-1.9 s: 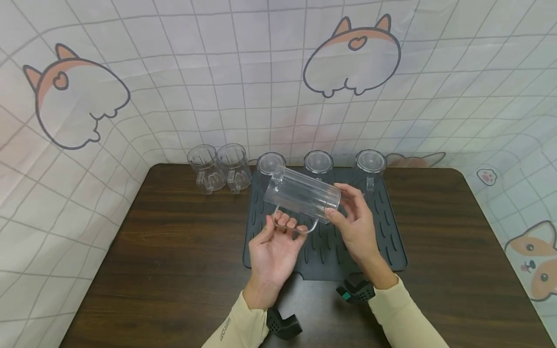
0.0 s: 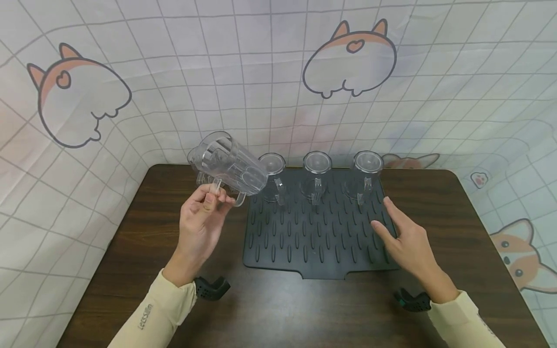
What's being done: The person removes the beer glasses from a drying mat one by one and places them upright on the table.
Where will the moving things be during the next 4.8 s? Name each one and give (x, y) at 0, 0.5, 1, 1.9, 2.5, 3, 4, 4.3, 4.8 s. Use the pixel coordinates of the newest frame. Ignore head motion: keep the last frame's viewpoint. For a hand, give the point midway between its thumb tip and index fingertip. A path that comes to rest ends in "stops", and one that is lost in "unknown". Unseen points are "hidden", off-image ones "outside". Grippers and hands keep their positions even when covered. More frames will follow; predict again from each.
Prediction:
clear beer glass with handle: (233, 166) (201, 158) (175, 151) (155, 150) (159, 157) (168, 164) (179, 168) stops
left hand: (218, 193) (193, 187) (169, 179) (149, 171) (154, 172) (160, 175) (173, 181) (173, 182) (169, 181)
right hand: (373, 209) (374, 220) (373, 227) (372, 235) (371, 239) unknown

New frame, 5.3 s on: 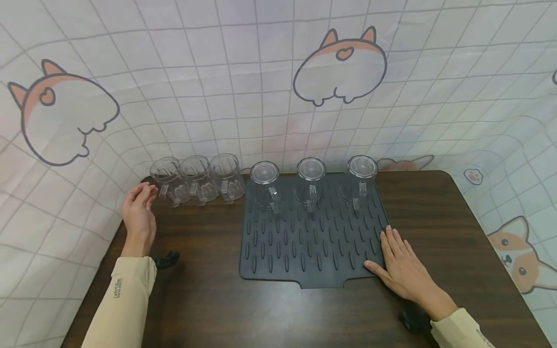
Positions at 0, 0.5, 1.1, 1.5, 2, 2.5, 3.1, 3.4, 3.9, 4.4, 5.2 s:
left hand: (153, 184) (168, 171) (203, 164) (235, 162) (278, 166) (315, 180) (345, 197) (348, 201) (352, 199) (360, 197) (362, 199)

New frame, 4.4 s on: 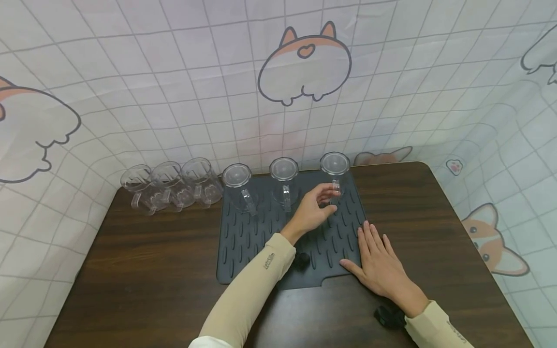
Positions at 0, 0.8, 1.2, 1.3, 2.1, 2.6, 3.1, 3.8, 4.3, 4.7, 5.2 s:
clear beer glass with handle: (332, 175) (333, 176) (335, 177) (336, 177) (338, 181) (343, 183) (346, 189) (341, 204) (334, 211) (327, 215) (320, 217)
left hand: (335, 196) (338, 197) (340, 199) (339, 200) (341, 206) (342, 211) (341, 218) (335, 234) (326, 241) (316, 245) (308, 247)

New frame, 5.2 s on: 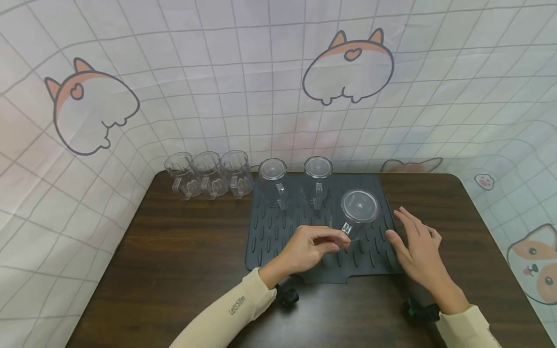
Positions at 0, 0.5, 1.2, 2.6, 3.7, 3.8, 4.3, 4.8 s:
clear beer glass with handle: (355, 214) (352, 215) (344, 219) (333, 221) (334, 223) (335, 223) (336, 220) (342, 213)
left hand: (341, 241) (335, 241) (329, 242) (324, 248) (337, 251) (337, 251) (335, 251) (322, 240)
right hand: (385, 219) (394, 210) (387, 210) (362, 217) (357, 219) (356, 219) (358, 218) (366, 214)

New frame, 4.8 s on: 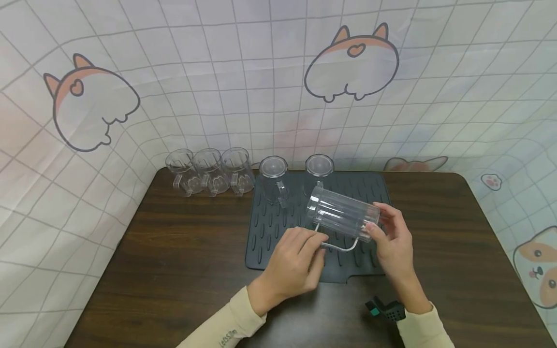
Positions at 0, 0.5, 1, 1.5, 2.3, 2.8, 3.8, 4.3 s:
clear beer glass with handle: (343, 213) (350, 206) (346, 202) (338, 203) (326, 205) (325, 204) (304, 194) (287, 191)
left hand: (321, 239) (309, 229) (305, 224) (302, 222) (294, 219) (291, 220) (273, 215) (260, 212)
right hand: (368, 213) (376, 208) (371, 205) (363, 206) (351, 210) (350, 207) (378, 196) (384, 199)

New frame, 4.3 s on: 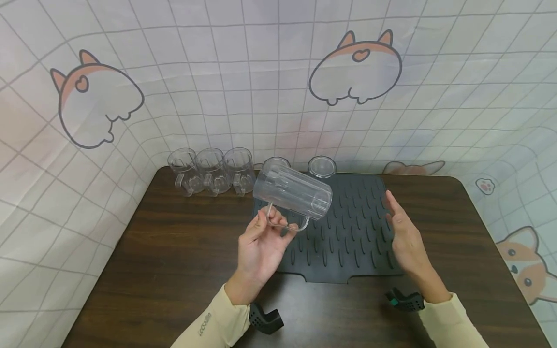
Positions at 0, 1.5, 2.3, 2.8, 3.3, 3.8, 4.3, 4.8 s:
clear beer glass with handle: (293, 191) (231, 198) (192, 200) (183, 202) (178, 204) (175, 204) stops
left hand: (266, 212) (217, 218) (181, 221) (174, 220) (171, 219) (169, 217) stops
right hand: (386, 201) (378, 232) unknown

